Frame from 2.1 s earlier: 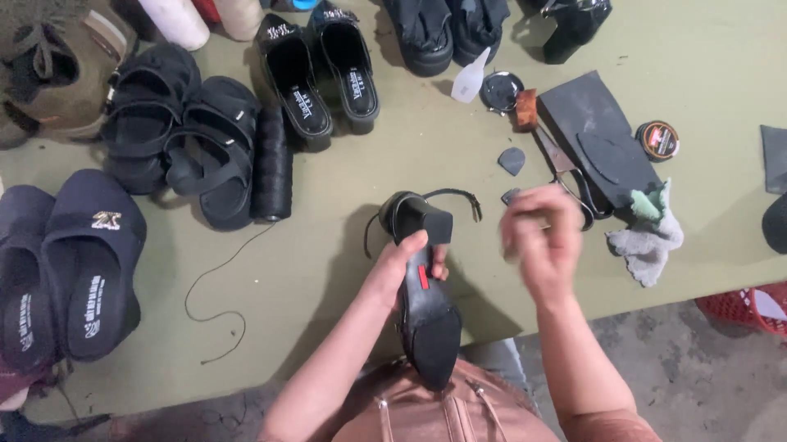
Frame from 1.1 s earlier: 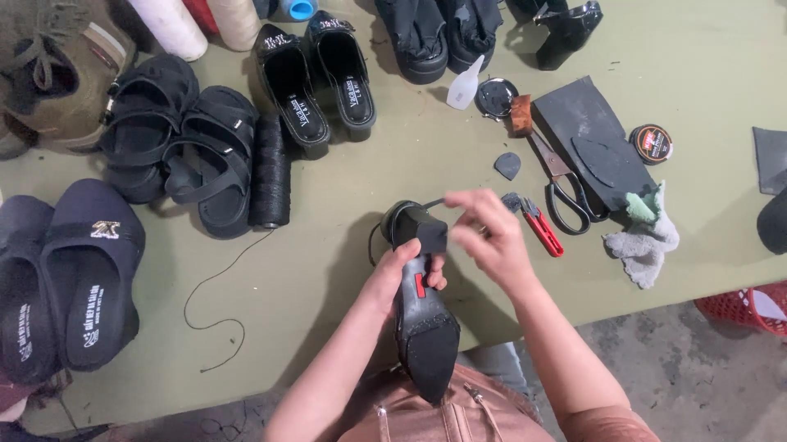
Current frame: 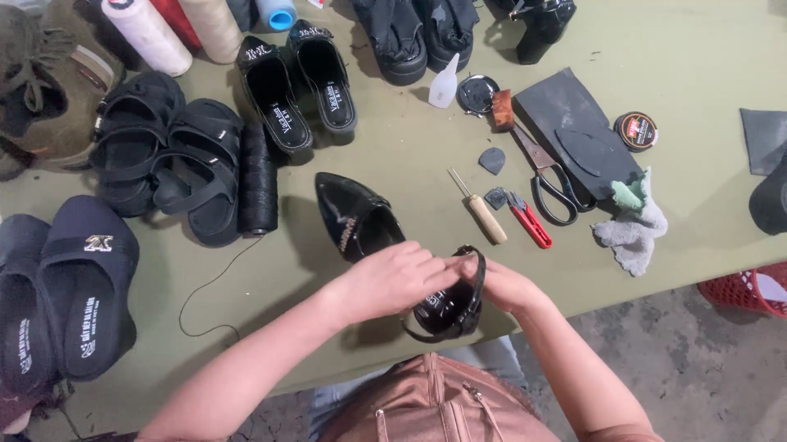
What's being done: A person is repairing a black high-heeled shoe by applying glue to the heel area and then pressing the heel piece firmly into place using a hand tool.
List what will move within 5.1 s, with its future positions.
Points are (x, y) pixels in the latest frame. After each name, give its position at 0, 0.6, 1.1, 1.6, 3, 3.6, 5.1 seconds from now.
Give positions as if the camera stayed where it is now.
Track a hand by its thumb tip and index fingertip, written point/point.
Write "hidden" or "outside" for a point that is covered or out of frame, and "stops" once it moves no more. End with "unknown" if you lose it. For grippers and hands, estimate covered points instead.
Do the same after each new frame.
black pointed high-heeled shoe with ankle strap: (391, 249) (416, 238) (463, 211) (426, 211) (416, 216) (417, 213) (407, 213)
left hand: (436, 274)/(460, 262) (425, 255)/(453, 239) (418, 264)/(417, 238) (415, 288)/(405, 257) (398, 286)/(390, 256) (367, 263)/(378, 226) (395, 189)/(392, 168)
right hand: (450, 261)/(428, 278) (455, 277)/(427, 259) (455, 256)/(439, 254) (418, 273)/(404, 255) (458, 212)/(460, 182) (441, 201)/(451, 169) (425, 205)/(433, 169)

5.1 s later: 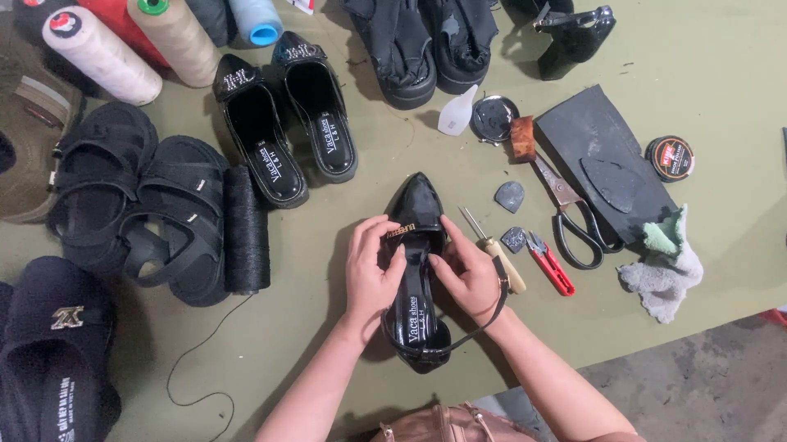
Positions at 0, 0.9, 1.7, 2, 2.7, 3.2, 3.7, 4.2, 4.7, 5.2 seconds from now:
small orange-brown sponge: (523, 139) (523, 139) (523, 139) (523, 139) (519, 159) (437, 205) (439, 200) (474, 248) (447, 179) (450, 167)
left hand: (400, 247)/(397, 225) (426, 207)/(424, 168) (428, 214)/(424, 163) (417, 208)/(412, 166) (417, 210)/(416, 173) (410, 197)/(416, 172) (405, 194)/(414, 171) (402, 194)/(406, 173) (410, 200)/(410, 169) (414, 206)/(410, 171)
right hand: (434, 259)/(443, 218) (443, 276)/(456, 235) (443, 282)/(458, 238) (541, 215)/(556, 190) (509, 175)/(511, 168) (435, 206)/(434, 193) (437, 188)/(435, 182) (481, 258)/(478, 243) (456, 180)/(450, 174) (441, 171)/(441, 160)

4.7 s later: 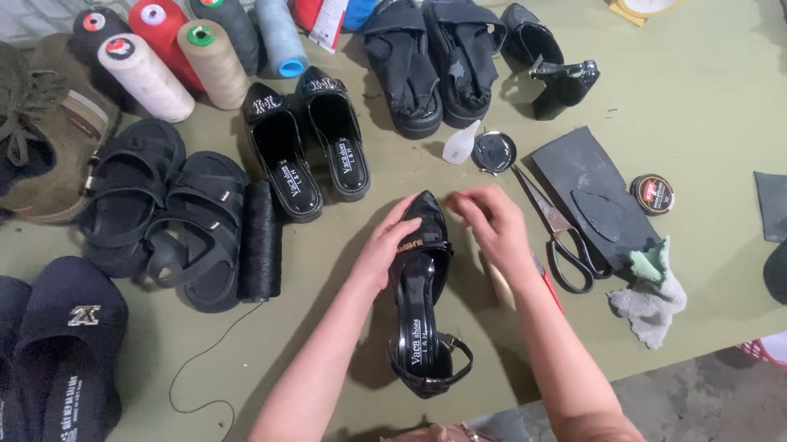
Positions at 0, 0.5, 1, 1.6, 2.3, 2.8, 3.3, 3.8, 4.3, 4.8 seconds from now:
black pointed high-heeled shoe with ankle strap: (419, 292) (421, 297) (429, 296) (429, 297) (428, 296) (417, 297) (402, 298) (403, 298) (412, 295) (415, 296)
small orange-brown sponge: (453, 203) (454, 192) (442, 208) (438, 199) (435, 190) (433, 214) (460, 203) (453, 220) (452, 234) (447, 256)
left hand: (419, 220)/(418, 192) (423, 225)/(418, 195) (428, 246)/(422, 198) (426, 253)/(424, 204) (425, 253)/(418, 200) (411, 216)/(416, 196) (411, 216)/(418, 197) (413, 215)/(418, 196) (414, 219)/(416, 199) (427, 245)/(421, 207)
right hand: (461, 204)/(455, 198) (448, 195)/(447, 186) (438, 214)/(444, 191) (423, 221)/(418, 216) (431, 194)/(433, 184) (432, 213)/(438, 205) (449, 204)/(451, 201) (450, 220)/(455, 219) (453, 232)/(456, 231) (443, 255)/(450, 253)

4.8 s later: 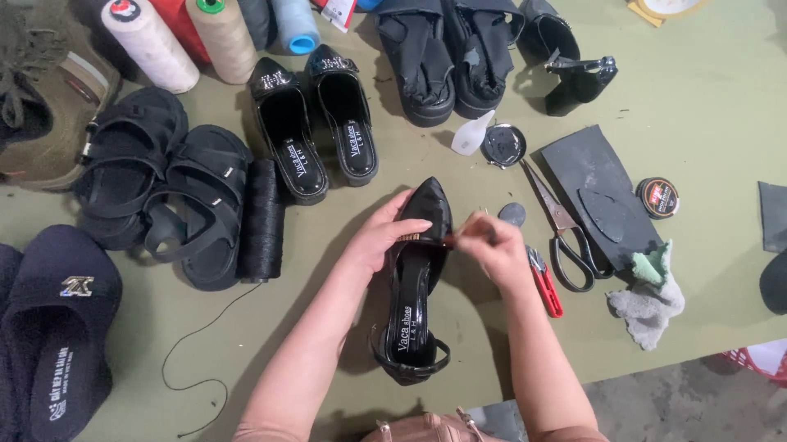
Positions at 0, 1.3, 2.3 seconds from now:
left hand: (430, 230)/(426, 192) (369, 175)/(432, 189) (393, 182)/(426, 185)
right hand: (446, 240)/(453, 239) (412, 199)/(415, 193) (439, 176)/(439, 181)

